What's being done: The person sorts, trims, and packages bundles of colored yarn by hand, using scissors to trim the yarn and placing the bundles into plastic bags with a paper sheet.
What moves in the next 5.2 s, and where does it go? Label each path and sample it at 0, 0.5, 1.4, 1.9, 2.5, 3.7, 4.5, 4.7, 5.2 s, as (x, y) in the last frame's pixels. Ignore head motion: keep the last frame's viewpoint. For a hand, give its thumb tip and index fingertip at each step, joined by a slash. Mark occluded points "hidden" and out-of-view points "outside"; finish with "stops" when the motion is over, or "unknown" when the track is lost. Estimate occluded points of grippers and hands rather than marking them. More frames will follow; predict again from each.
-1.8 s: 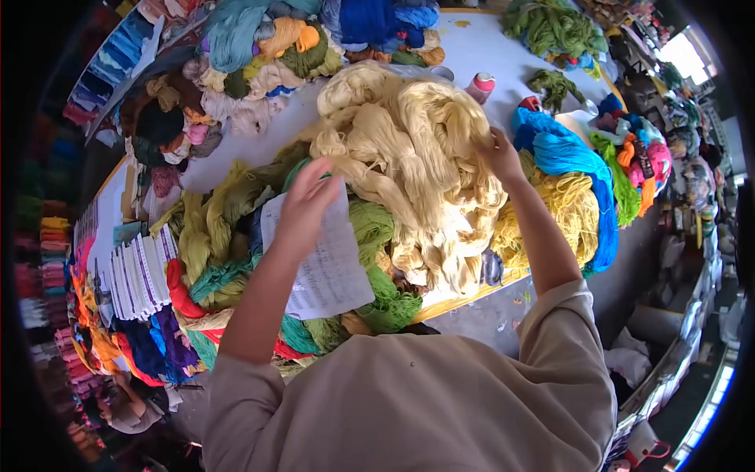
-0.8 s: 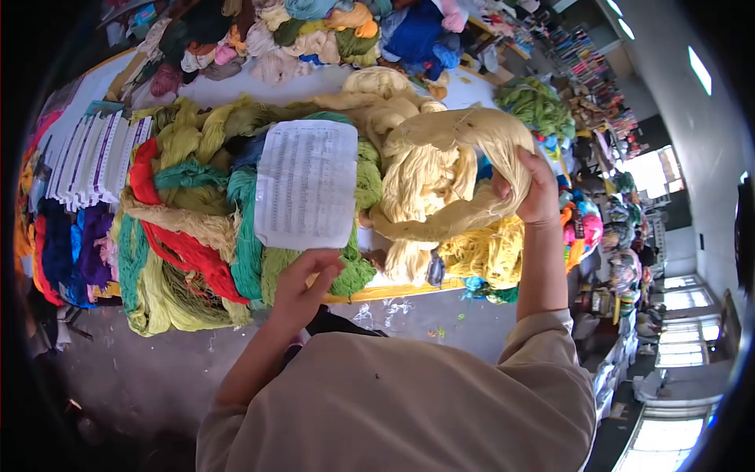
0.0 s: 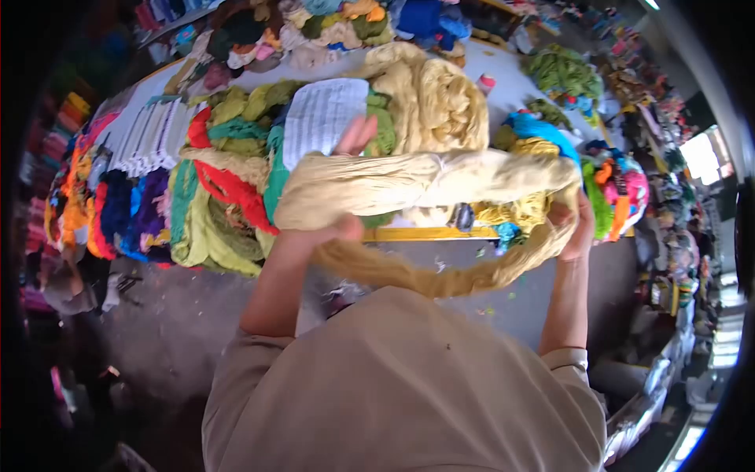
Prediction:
cream yarn skein: (425, 179) (411, 252) (257, 312) (223, 316) (257, 326) (293, 308) (252, 285) (242, 289) (272, 301)
large scissors with wrapped handles: (464, 216) (461, 210) (390, 310) (326, 333) (333, 315) (377, 286) (353, 316) (350, 317) (345, 317)
left hand: (359, 228)/(370, 126) (359, 319)/(354, 187) (181, 313)/(208, 268) (168, 315)/(191, 282) (198, 298)/(229, 280) (372, 350)/(328, 259) (190, 297)/(218, 240) (182, 305)/(210, 245) (205, 301)/(241, 255)
right hand: (578, 190)/(562, 183) (462, 215)/(464, 212) (386, 340)/(372, 325) (322, 368)/(311, 355) (328, 356)/(308, 331) (349, 336)/(344, 257) (351, 335)/(332, 333) (351, 344)/(330, 339) (344, 347)/(322, 337)

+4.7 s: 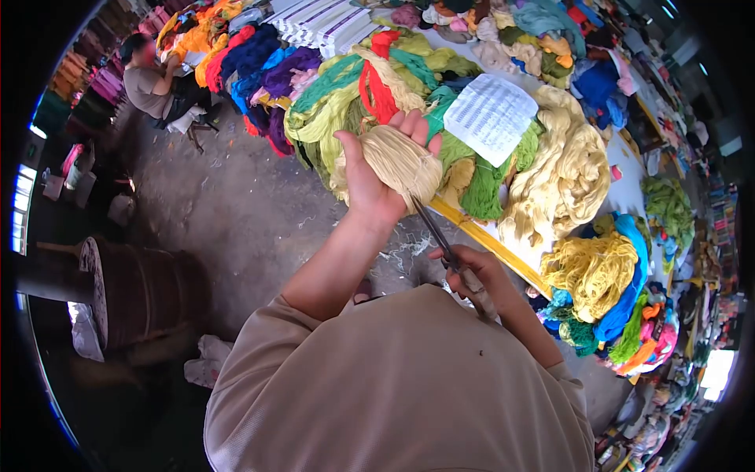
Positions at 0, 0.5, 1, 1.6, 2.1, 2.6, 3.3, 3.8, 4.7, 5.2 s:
cream yarn skein: (401, 163) (418, 192) (433, 199) (444, 209) (401, 186) (392, 169) (401, 189) (413, 188) (382, 189) (398, 187)
large scissors with wrapped handles: (452, 257) (451, 254) (481, 236) (524, 247) (506, 233) (453, 256) (451, 260) (452, 247) (491, 251) (494, 260)
left hand: (333, 134)/(402, 112) (357, 147)/(422, 139) (393, 148)/(460, 158) (499, 265)/(516, 191) (286, 144)/(376, 101) (330, 134)/(406, 114) (331, 139)/(409, 126) (367, 148)/(437, 147) (329, 145)/(399, 133) (351, 139)/(418, 138)
right hand: (450, 274)/(435, 260) (444, 273)/(433, 252) (463, 227)/(466, 198) (480, 260)/(512, 203) (476, 254)/(496, 202) (454, 256)/(433, 251) (454, 267)/(434, 257) (441, 270)/(436, 251) (487, 231)/(471, 235) (493, 240)/(478, 248)

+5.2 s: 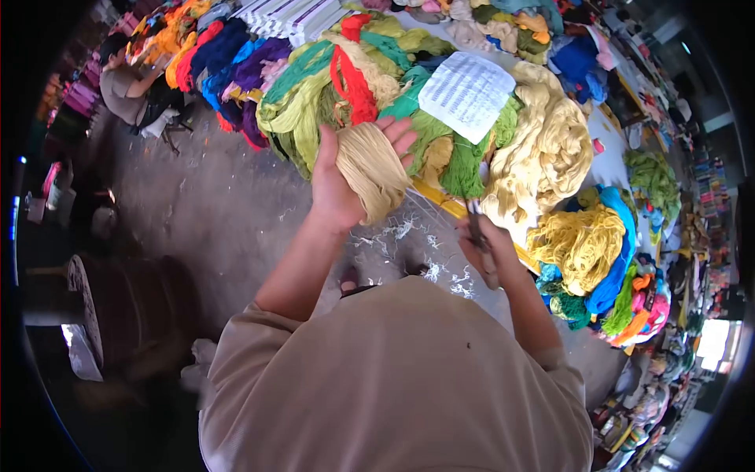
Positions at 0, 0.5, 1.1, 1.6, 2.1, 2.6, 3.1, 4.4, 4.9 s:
cream yarn skein: (373, 169) (427, 186) (358, 186) (348, 165) (350, 175) (353, 168) (370, 184) (431, 171) (392, 170)
large scissors with wrapped handles: (479, 238) (489, 226) (476, 258) (434, 237) (425, 242) (437, 239) (448, 213) (497, 212) (485, 213)
left hand: (321, 123)/(391, 117) (483, 253)/(496, 165) (277, 104)/(317, 94) (284, 110)/(328, 121) (281, 114)/(316, 148) (292, 113)/(326, 143) (306, 117)/(351, 153) (489, 244)/(500, 159) (285, 131)/(392, 84)
right hand: (477, 218)/(461, 226) (461, 238)/(485, 170) (446, 272)/(450, 226) (431, 247)/(410, 230) (426, 256)/(408, 242) (431, 249)/(416, 233) (440, 233)/(420, 205) (460, 225)/(487, 160) (461, 228)/(468, 179)

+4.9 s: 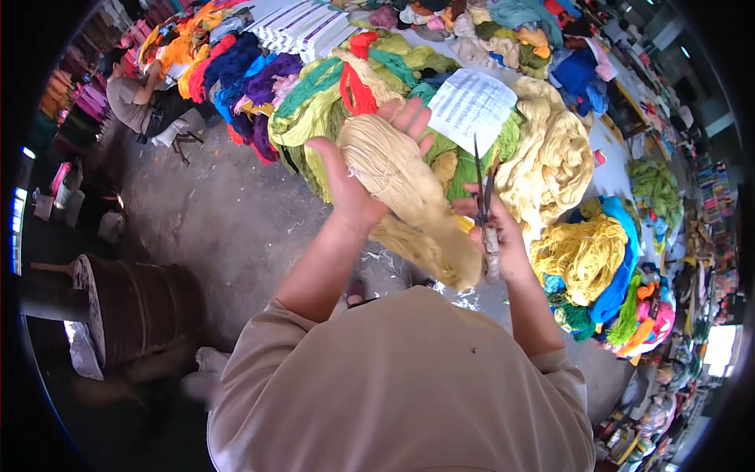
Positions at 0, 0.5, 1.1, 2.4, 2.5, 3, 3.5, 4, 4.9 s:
cream yarn skein: (399, 177) (389, 173) (404, 187) (416, 180) (412, 174) (451, 170) (383, 136) (363, 169) (298, 163)
large scissors with wrapped handles: (485, 218) (457, 235) (486, 212) (514, 207) (530, 207) (498, 173) (442, 196) (384, 214) (360, 204)
left hand: (303, 139)/(399, 99) (328, 132)/(408, 113) (361, 134)/(424, 134) (450, 237)/(456, 155) (414, 205)/(414, 110) (382, 129)/(431, 110) (326, 83)/(335, 72) (272, 145)/(298, 170) (290, 156)/(312, 181)
right hand: (463, 232)/(469, 187) (446, 254)/(439, 233) (456, 224)/(461, 197) (487, 218)/(493, 173) (485, 227)/(506, 177) (456, 174)/(480, 146) (437, 189)/(415, 194) (374, 225)/(361, 225) (345, 205)/(345, 223)

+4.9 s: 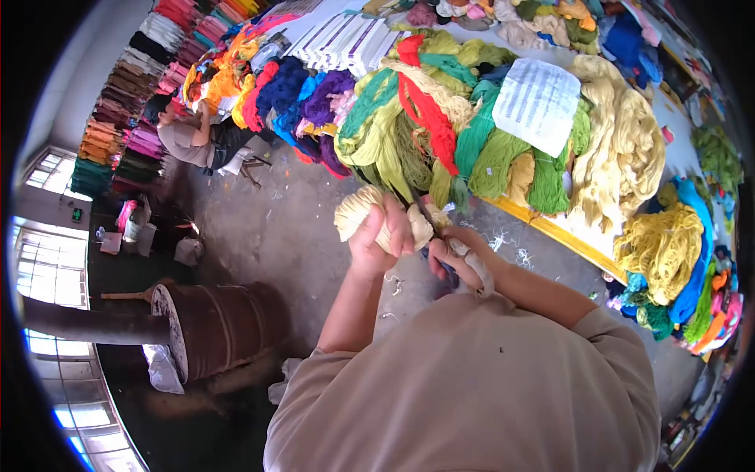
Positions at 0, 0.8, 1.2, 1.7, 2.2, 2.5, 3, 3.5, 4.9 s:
cream yarn skein: (375, 215) (326, 216) (426, 40) (428, 72) stops
large scissors with wrapped handles: (446, 245) (544, 192) (592, 228) (615, 255) (618, 244) stops
bunch of cream yarn skeins: (617, 147) (617, 147) (617, 147) (617, 147) (633, 140) (640, 145) (584, 126) (623, 129) (556, 171)
left hand: (365, 206)/(393, 225) (299, 79)/(336, 97) outside (591, 65)/(589, 63) (645, 157)/(645, 156) (649, 129)/(642, 130) (627, 97)/(617, 96) (672, 110)/(648, 118) (607, 137)/(587, 131)
right hand: (430, 245)/(431, 259) (548, 185)/(530, 191) (585, 228)/(587, 222) (607, 258)/(615, 263) (660, 172)/(662, 170) (663, 156)/(673, 145) (660, 161)/(665, 151) (682, 155)/(676, 138) (605, 124)/(608, 124)

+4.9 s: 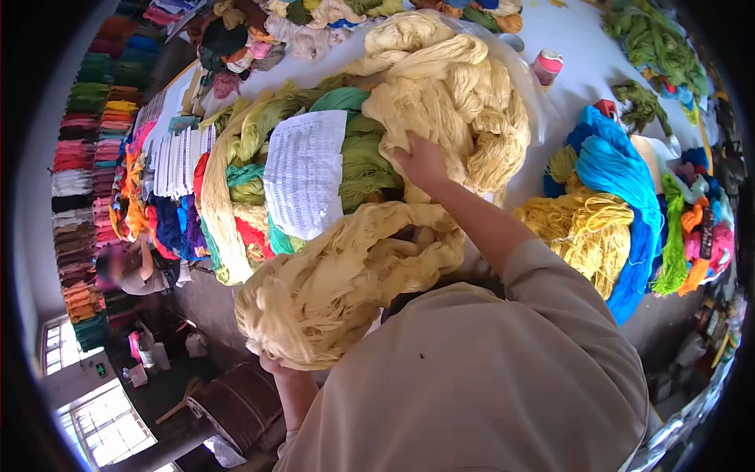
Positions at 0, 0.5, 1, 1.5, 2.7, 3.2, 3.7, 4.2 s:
bunch of cream yarn skeins: (330, 283) (288, 351) (291, 381) (314, 351) (333, 320) (321, 351) (323, 333) (320, 344)
cream yarn skein: hidden hidden hidden hidden (394, 142) (435, 87) (393, 122) (508, 144)
left hand: (278, 337)/(280, 307) (235, 377)/(241, 342) (348, 381)/(373, 367) (262, 365)/(300, 370) (324, 311)/(360, 303) (289, 334)/(320, 341) (268, 319)/(285, 321) (278, 320)/(293, 331)
right hand: (396, 156)/(406, 144) (297, 462)/(224, 388) (269, 353)/(279, 333) (448, 148)/(462, 127) (295, 227)/(289, 219) (432, 32)/(448, 20) unknown

